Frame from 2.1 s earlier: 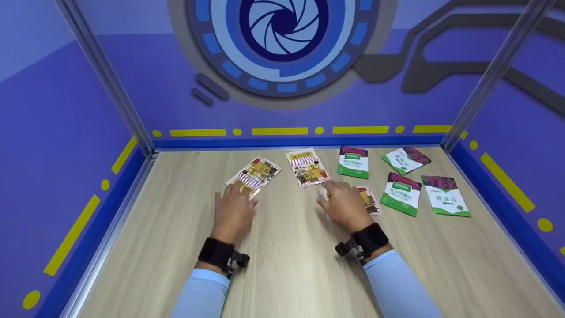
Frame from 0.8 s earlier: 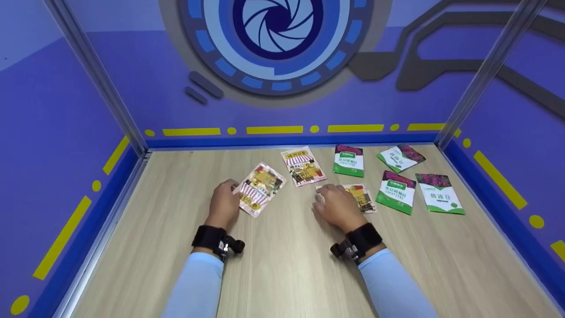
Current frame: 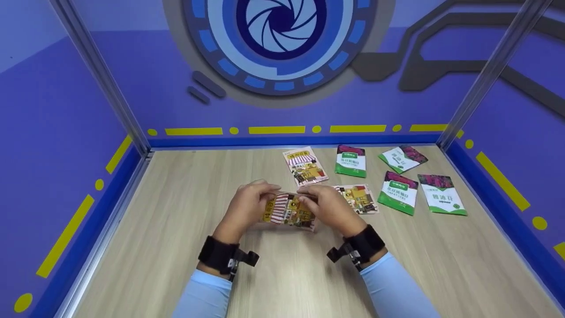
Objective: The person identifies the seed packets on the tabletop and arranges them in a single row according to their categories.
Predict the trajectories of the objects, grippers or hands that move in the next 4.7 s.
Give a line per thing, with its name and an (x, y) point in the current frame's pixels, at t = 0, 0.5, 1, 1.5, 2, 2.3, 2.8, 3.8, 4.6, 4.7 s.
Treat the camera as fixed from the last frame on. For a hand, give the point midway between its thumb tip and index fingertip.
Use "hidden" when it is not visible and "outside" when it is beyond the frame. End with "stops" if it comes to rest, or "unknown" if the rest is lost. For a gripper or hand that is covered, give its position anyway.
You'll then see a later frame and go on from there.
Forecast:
pink and yellow seed packet: (289, 210) (290, 198) (296, 179) (293, 176) (291, 177) (291, 177) (292, 176) (292, 174) (262, 186) (254, 190)
left hand: (280, 195) (268, 177) (275, 185) (283, 195) (278, 191) (279, 192) (278, 191) (278, 189) (250, 193) (243, 195)
right hand: (301, 200) (306, 192) (315, 179) (314, 183) (312, 187) (312, 188) (313, 188) (314, 187) (338, 200) (338, 202)

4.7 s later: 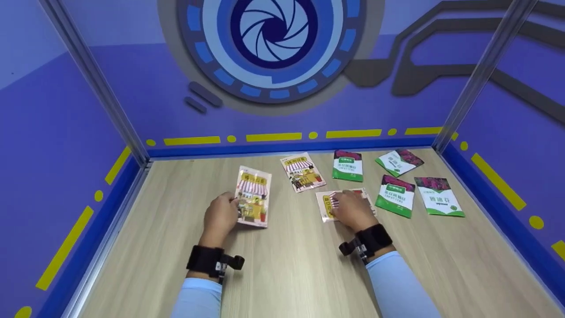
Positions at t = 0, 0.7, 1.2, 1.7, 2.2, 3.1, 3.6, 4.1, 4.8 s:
pink and yellow seed packet: (252, 197) (226, 205) (223, 204) (211, 201) (210, 200) (210, 200) (206, 198) stops
pink and yellow seed packet: (302, 172) (302, 172) (302, 172) (292, 173) (286, 180) (269, 189) (261, 193) (256, 195) (242, 198)
left hand: (241, 202) (216, 207) (239, 216) (226, 214) (225, 216) (223, 212) (228, 205) (262, 214) (249, 215)
right hand: (336, 206) (335, 208) (339, 207) (305, 204) (287, 209) (276, 217) (272, 224) (269, 229) (316, 199)

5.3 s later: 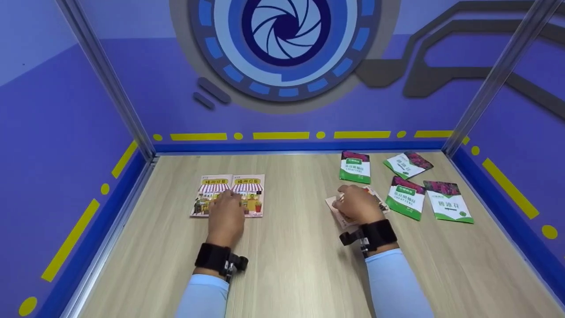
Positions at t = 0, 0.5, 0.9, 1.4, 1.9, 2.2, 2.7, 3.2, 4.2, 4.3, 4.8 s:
pink and yellow seed packet: (357, 206) (354, 207) (339, 203) (336, 203) (319, 192) (310, 192) (292, 194) (282, 194) stops
left hand: (247, 204) (253, 209) (256, 214) (256, 213) (255, 216) (254, 215) (255, 215) (255, 215) (256, 215) (256, 214) (260, 214)
right hand: (339, 200) (350, 217) (332, 205) (347, 209) (338, 210) (324, 210) (302, 214) (291, 217) stops

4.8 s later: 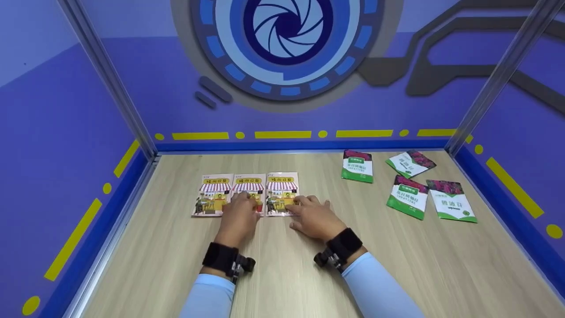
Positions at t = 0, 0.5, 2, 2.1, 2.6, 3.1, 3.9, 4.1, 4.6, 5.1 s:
green and magenta seed packet: (358, 166) (358, 166) (355, 171) (353, 174) (349, 181) (340, 185) (318, 195) stops
left hand: (262, 213) (271, 216) (274, 216) stops
right hand: (291, 218) (292, 217) (353, 194) (354, 196) (355, 199) (344, 202) (320, 207) stops

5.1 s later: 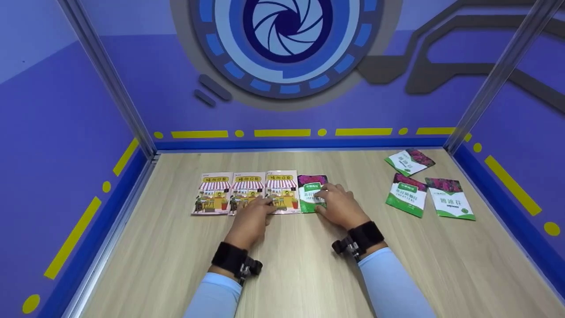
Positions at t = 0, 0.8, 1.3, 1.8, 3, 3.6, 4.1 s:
green and magenta seed packet: (407, 194) (410, 192) (390, 191) (351, 191) (345, 193) stops
right hand: (318, 205) (380, 192) (378, 201) (352, 195) (345, 201) stops

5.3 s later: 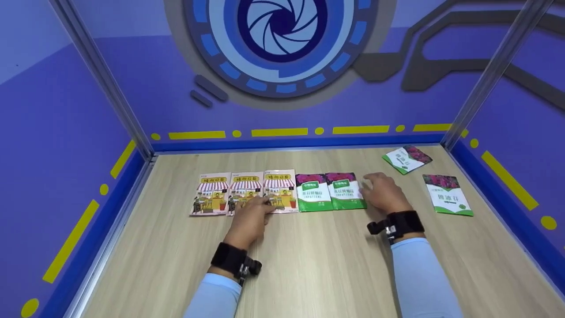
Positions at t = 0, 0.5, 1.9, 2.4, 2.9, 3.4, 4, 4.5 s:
white and green flower seed packet: (407, 159) (407, 159) (383, 185) (375, 187) stops
white and green flower seed packet: (447, 194) (447, 194) (447, 194) (447, 194) (447, 194) (447, 194) (447, 194) (430, 190)
right hand: (365, 186) (386, 181) (378, 190) (371, 193) (370, 193) (369, 194) (416, 189) (422, 201)

